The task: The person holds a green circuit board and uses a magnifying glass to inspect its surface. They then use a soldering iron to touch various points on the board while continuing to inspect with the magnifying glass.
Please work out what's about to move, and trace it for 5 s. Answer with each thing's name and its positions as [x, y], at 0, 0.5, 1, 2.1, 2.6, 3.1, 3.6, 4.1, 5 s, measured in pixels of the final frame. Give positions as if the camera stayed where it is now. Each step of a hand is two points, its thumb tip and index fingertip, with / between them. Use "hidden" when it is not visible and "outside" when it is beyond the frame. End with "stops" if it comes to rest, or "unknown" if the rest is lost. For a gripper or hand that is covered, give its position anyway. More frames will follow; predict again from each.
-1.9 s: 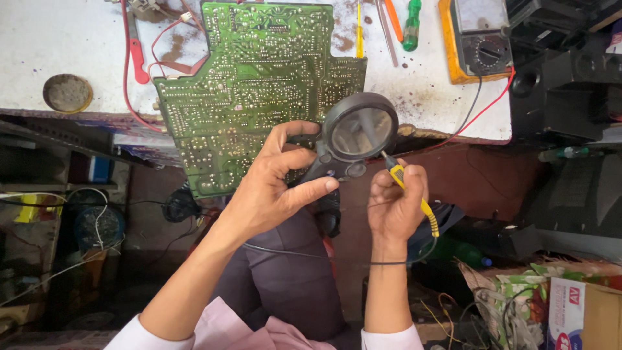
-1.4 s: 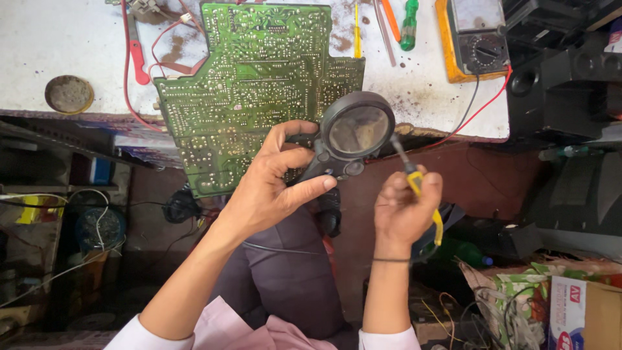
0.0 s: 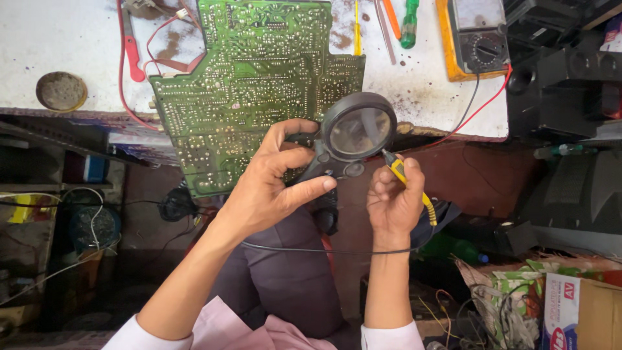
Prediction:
yellow soldering iron: [398, 169] [424, 176] [398, 175] [409, 182] [398, 176] [392, 173] [395, 176] [414, 173] [395, 182]
right hand: [414, 163]/[399, 160] [437, 172]/[424, 170] [416, 173]/[405, 168] [429, 180]/[415, 176] [415, 174]/[403, 168] [407, 168]/[392, 165] [414, 174]/[404, 168] [427, 169]/[412, 172] [412, 180]/[406, 178]

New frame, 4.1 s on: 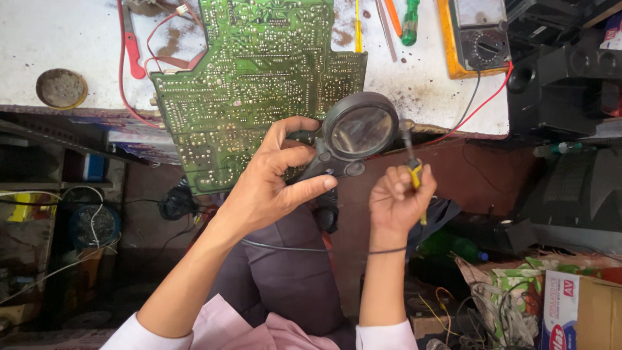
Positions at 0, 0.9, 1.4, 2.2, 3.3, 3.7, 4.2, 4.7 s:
yellow soldering iron: [415, 171] [397, 179] [396, 180] [397, 178] [402, 125] [396, 144] [398, 141] [405, 153]
right hand: [429, 167]/[413, 170] [414, 177]/[407, 176] [413, 178]/[406, 176] [414, 178]/[407, 177] [408, 131]/[407, 120] [392, 151]/[393, 139] [419, 143]/[404, 140] [427, 156]/[412, 154]

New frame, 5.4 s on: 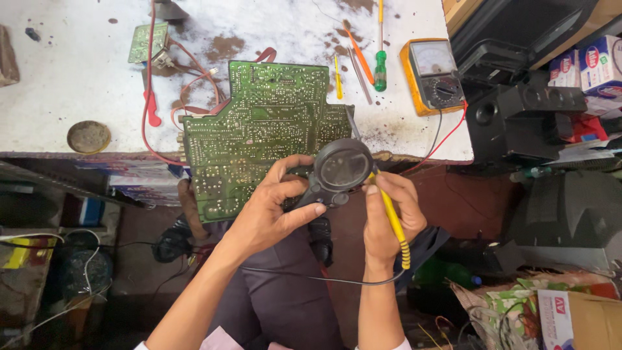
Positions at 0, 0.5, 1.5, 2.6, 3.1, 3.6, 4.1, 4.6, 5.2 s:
black magnifying glass: [337, 175] [335, 173] [330, 174] [225, 221] [219, 221] [325, 190] [342, 170] stops
yellow soldering iron: [377, 181] [375, 187] [408, 201] [151, 139] [170, 132] [425, 208] [394, 217] [384, 206] [383, 202]
left hand: [321, 212]/[313, 199] [319, 210]/[316, 196] [317, 210]/[317, 193] [236, 253]/[245, 247] [230, 255]/[238, 244] [312, 231]/[303, 215] [333, 209]/[323, 197] stops
right hand: [373, 190]/[378, 181] [364, 198]/[360, 193] [423, 200]/[411, 202] [131, 133]/[140, 126] [164, 128]/[166, 122] [439, 209]/[428, 194] [405, 217]/[401, 215] [398, 204]/[390, 200] [396, 200]/[386, 195]

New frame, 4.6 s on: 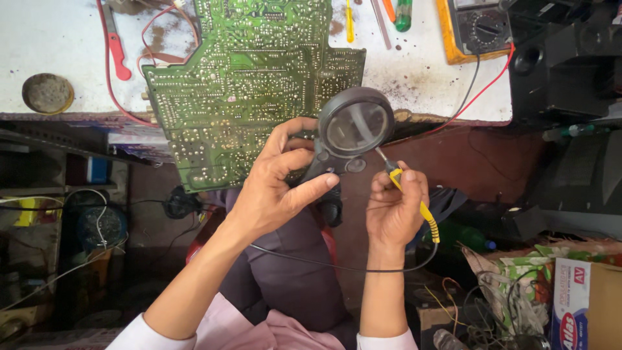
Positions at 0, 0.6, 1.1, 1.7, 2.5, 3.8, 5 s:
right hand: [413, 173]/[404, 168] [411, 169]/[400, 163] [407, 163]/[392, 161] [415, 169]/[401, 164] [418, 168]/[406, 163] [408, 158]/[393, 162] [423, 171]/[413, 168]

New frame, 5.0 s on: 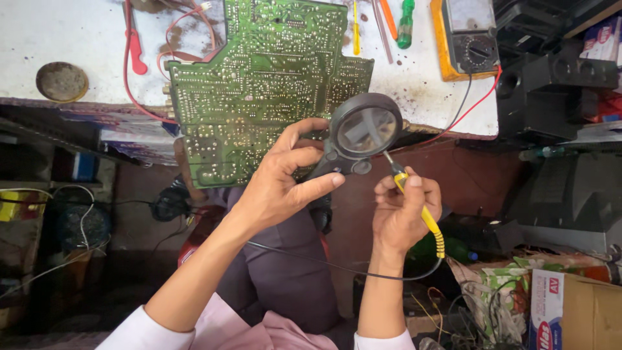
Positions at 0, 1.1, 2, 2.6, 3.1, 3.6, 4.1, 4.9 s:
yellow soldering iron: [401, 180] [399, 176] [399, 176] [414, 175] [420, 174] [400, 172] stops
right hand: [419, 178]/[408, 174] [415, 174]/[406, 171] [415, 173]/[406, 171] [430, 175]/[416, 173] [435, 173]/[420, 171] [416, 169]/[401, 166] [414, 163]/[400, 168] [418, 164]/[403, 167]

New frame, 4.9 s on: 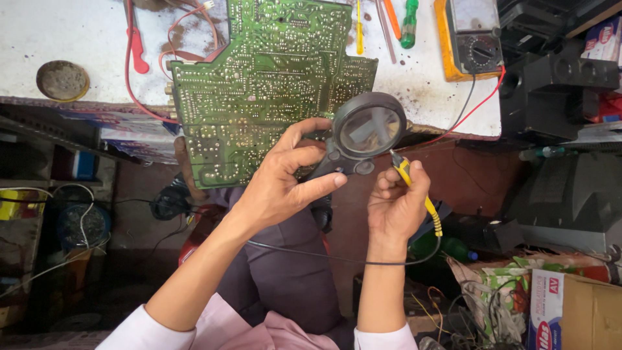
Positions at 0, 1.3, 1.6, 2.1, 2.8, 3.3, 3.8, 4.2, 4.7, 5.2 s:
yellow soldering iron: [404, 169] [404, 168] [401, 166] [399, 161] [417, 160] [403, 177] [396, 174] [384, 177] [417, 172] [409, 164]
right hand: [421, 165]/[405, 167] [420, 163]/[407, 168] [416, 158]/[404, 166] [410, 150]/[400, 159] [433, 154]/[420, 163] [422, 173]/[410, 178] [410, 170]/[400, 177] [397, 173]/[391, 176] [438, 169]/[421, 175] [427, 159]/[413, 165]

